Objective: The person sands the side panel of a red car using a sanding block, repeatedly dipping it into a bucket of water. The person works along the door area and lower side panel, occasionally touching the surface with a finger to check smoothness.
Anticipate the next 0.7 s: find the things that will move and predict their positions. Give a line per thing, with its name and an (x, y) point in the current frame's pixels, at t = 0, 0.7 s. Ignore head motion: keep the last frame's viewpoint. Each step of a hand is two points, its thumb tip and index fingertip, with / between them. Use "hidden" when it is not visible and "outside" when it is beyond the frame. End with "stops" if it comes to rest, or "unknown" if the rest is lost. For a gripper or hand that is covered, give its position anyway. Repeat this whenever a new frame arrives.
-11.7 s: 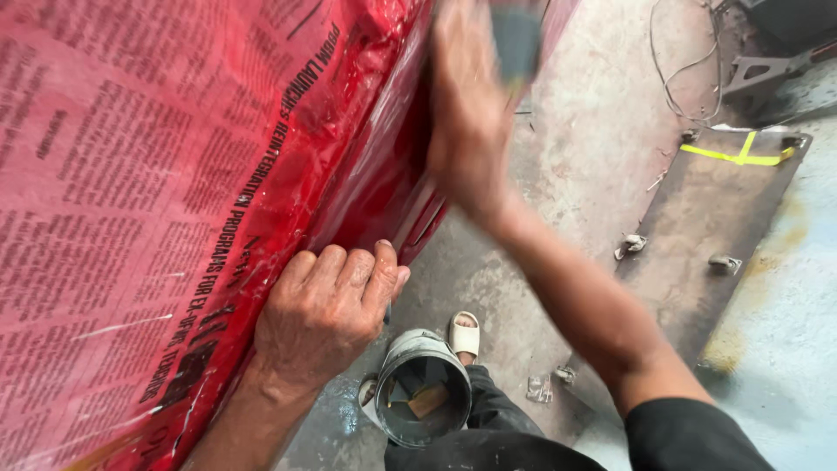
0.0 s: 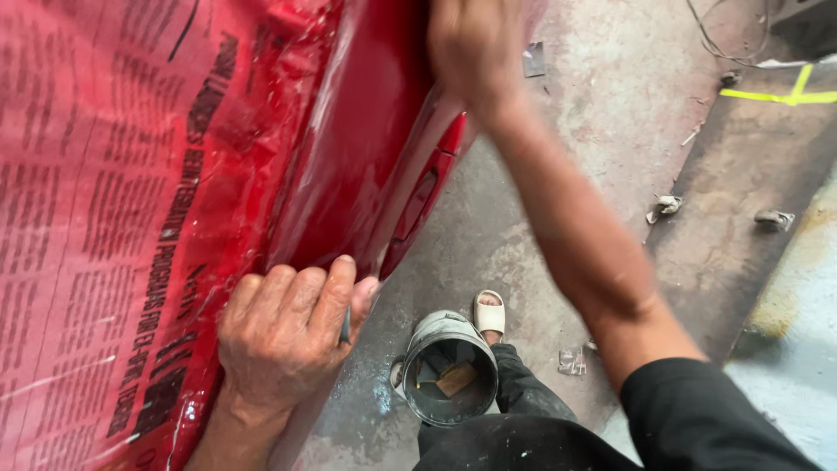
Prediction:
right hand: (430, 0)/(434, 0) (477, 42)/(472, 38)

